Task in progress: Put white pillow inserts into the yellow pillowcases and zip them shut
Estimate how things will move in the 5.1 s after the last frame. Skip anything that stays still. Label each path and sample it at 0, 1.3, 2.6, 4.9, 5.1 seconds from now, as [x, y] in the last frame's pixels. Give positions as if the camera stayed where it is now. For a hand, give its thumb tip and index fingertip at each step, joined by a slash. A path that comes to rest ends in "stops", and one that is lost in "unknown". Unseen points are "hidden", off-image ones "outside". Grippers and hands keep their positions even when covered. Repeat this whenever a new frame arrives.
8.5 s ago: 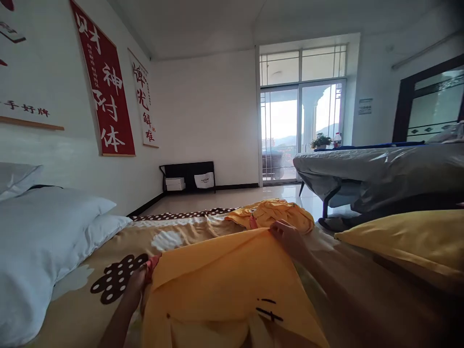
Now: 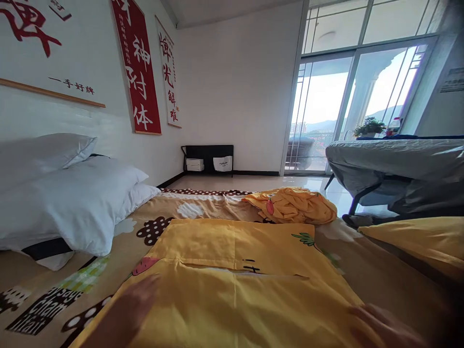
yellow carrot-print pillowcase: [228, 288] [234, 281] [234, 286] [235, 272] [235, 272]
left hand: [152, 298]/[162, 283] [223, 299]/[230, 275] [210, 305]/[222, 283] [178, 233]/[177, 226] [177, 233]/[176, 226]

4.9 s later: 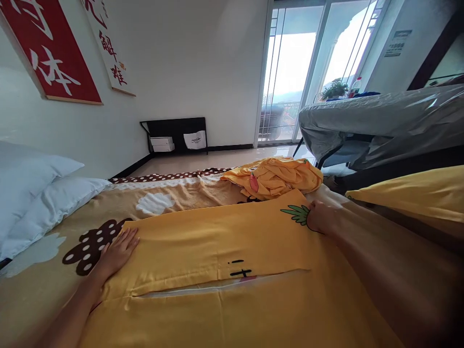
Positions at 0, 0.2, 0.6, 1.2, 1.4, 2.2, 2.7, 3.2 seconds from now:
left hand: [136, 241]/[135, 230] [135, 241]/[135, 230] [185, 255]/[189, 238] [138, 241]/[138, 231] [162, 244]/[163, 232] [182, 255]/[185, 238] [145, 230]/[142, 222] [141, 232]/[140, 224]
right hand: [302, 208]/[298, 208] [306, 212]/[301, 207] [234, 232]/[230, 219] [276, 218]/[275, 209] [285, 217]/[286, 209] [191, 250]/[189, 235] [199, 232]/[201, 219] [214, 222]/[216, 213]

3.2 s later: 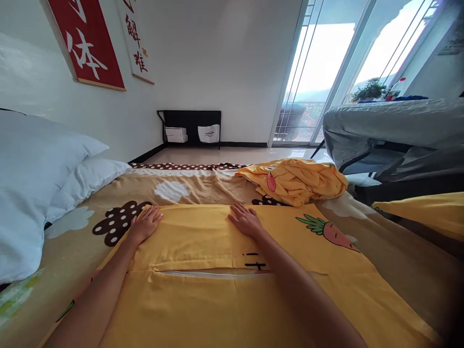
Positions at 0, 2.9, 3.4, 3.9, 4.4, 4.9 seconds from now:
yellow carrot-print pillowcase: [231, 273] [238, 298] [235, 288] [238, 276] [235, 268] [232, 271]
left hand: [160, 215]/[159, 208] [194, 337]/[214, 309] outside/[189, 333] [231, 318]/[236, 306] [231, 288]/[237, 274] [239, 327]/[240, 323]
right hand: [230, 215]/[231, 206] outside unknown

